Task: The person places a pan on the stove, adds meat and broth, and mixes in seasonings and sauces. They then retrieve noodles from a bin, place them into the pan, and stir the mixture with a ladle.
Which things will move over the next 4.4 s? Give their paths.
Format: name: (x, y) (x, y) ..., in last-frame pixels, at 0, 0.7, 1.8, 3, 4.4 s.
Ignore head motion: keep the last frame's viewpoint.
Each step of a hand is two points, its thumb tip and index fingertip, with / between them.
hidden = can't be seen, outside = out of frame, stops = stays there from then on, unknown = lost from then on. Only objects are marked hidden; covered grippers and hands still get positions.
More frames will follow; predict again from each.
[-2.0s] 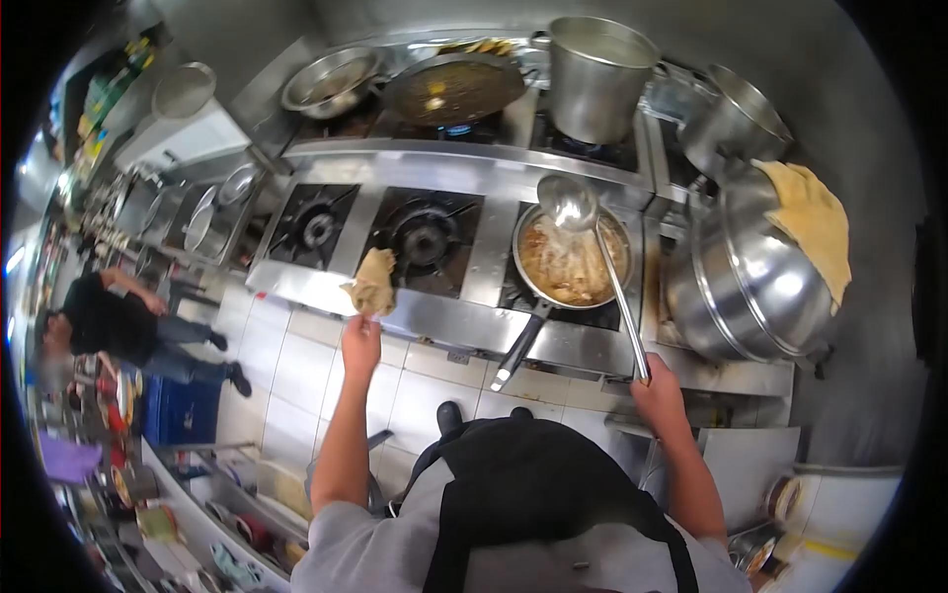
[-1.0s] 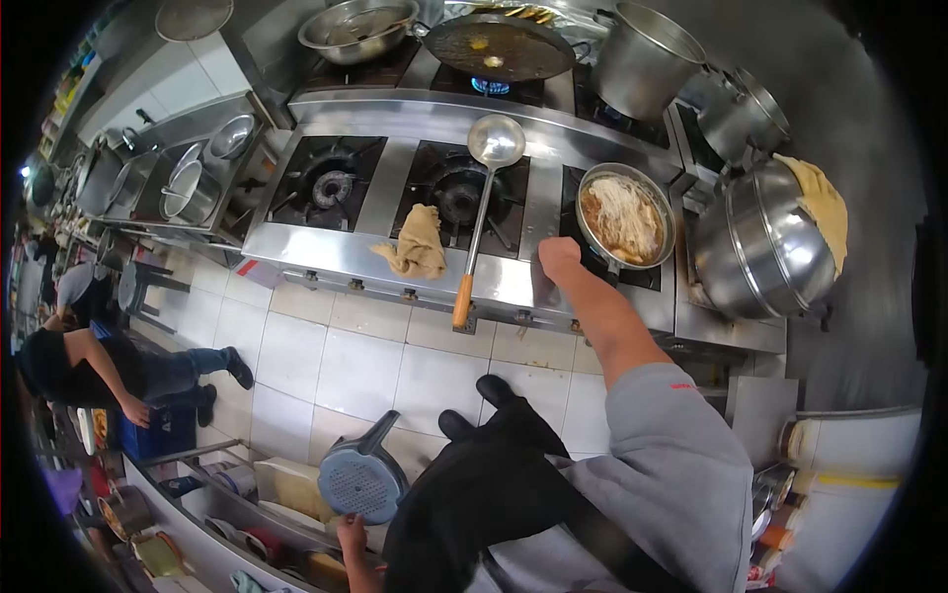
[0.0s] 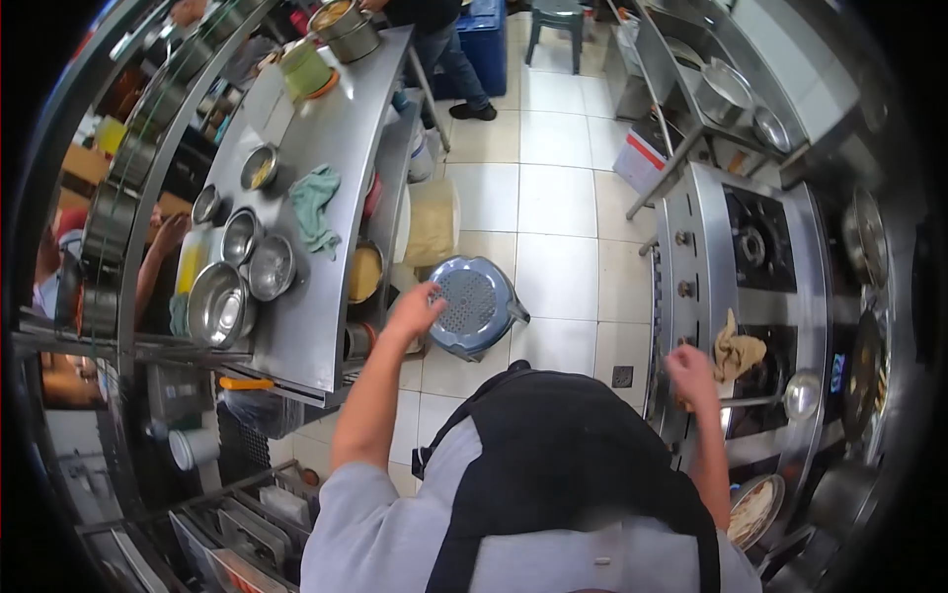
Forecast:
left hand: (444, 304)/(438, 289) (368, 206)/(353, 175) stops
right hand: (674, 361)/(676, 363) (443, 216)/(445, 218) (435, 226)/(439, 224) (428, 236)/(440, 241) (437, 214)/(439, 219)

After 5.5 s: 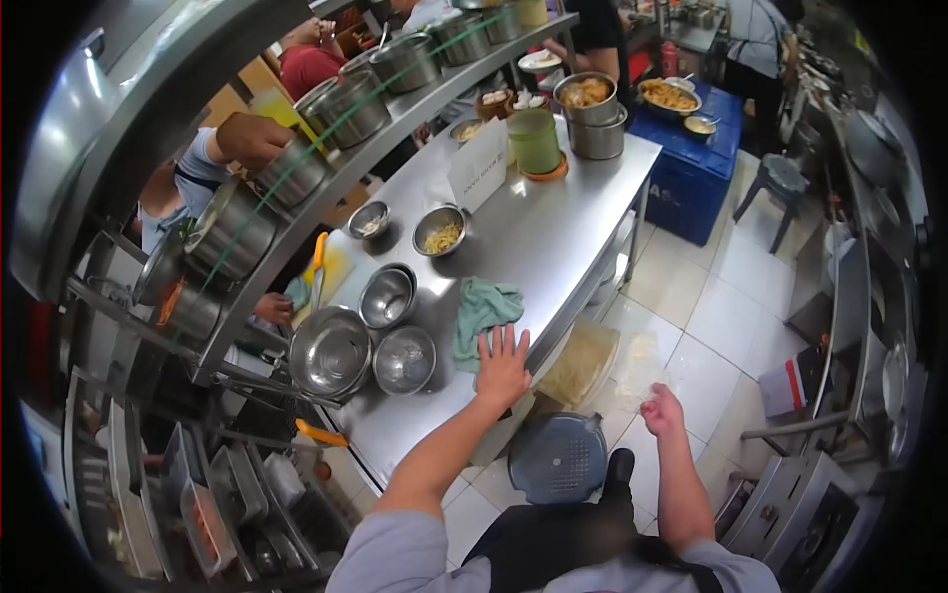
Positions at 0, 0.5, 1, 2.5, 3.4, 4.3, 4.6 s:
bunch of pale noodles: (643, 371) (738, 481) hidden hidden hidden hidden hidden
right hand: (652, 385)/(653, 388) (736, 518)/(734, 515) unknown

